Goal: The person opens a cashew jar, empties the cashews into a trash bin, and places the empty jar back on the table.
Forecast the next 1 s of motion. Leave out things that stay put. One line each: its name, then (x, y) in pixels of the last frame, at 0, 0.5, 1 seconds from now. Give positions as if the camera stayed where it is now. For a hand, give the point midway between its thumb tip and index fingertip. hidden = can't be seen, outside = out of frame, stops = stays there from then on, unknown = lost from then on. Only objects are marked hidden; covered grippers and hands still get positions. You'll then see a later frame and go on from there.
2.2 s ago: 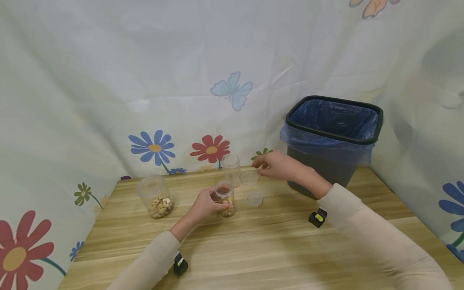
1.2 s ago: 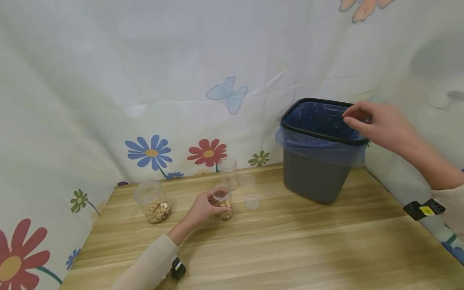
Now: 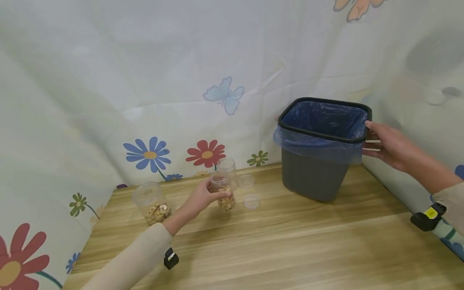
small clear plastic jar: (223, 192) (224, 169) (221, 162)
left hand: (225, 183) (224, 164) (223, 158)

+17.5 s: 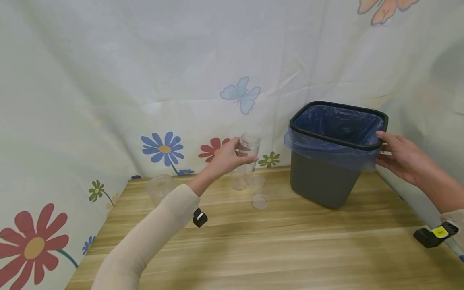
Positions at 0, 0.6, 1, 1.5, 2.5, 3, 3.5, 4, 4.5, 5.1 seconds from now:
small clear plastic jar: (248, 153) (243, 174) (251, 196) (255, 197) (246, 188) (242, 187) stops
left hand: (247, 154) (243, 169) (251, 191) (255, 192) (245, 188) (241, 188) (240, 187) (224, 185) (201, 192) (172, 193)
right hand: (365, 134) (363, 135) (363, 136) (363, 135) (365, 134) (367, 133) (390, 128) (376, 115) (288, 159) (252, 185)

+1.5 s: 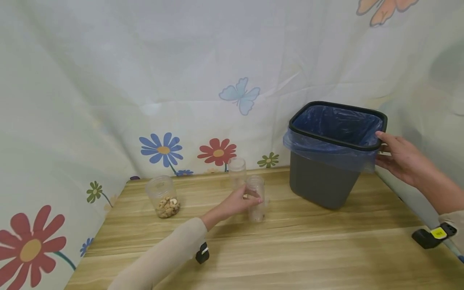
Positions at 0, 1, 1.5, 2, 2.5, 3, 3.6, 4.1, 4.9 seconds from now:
small clear plastic jar: (255, 199) (246, 190) (242, 189) stops
left hand: (255, 193) (244, 188) (240, 189) (239, 188) (223, 185) (200, 193) (171, 195) (150, 191) (154, 192)
right hand: (362, 136) (364, 135) (366, 133) (390, 129) (376, 116) (287, 161) (252, 186) (226, 196) (197, 191)

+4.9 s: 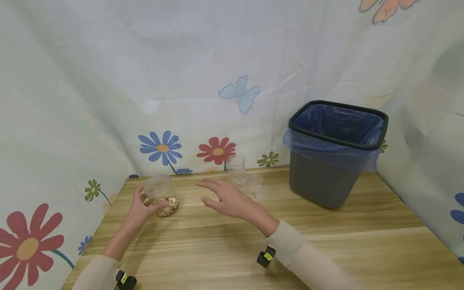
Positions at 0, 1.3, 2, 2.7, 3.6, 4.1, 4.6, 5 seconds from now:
wide clear jar of cashews: (162, 197) (184, 207) (199, 215) (213, 225) (214, 222) stops
wide clear screw lid: (157, 186) (178, 194) (192, 203) (206, 213) (207, 210) stops
left hand: (153, 191) (182, 198) (197, 206) (209, 217) (212, 214) stops
right hand: (195, 190) (174, 190) (184, 201) (196, 216) (203, 212) (203, 211) (203, 212) (206, 215)

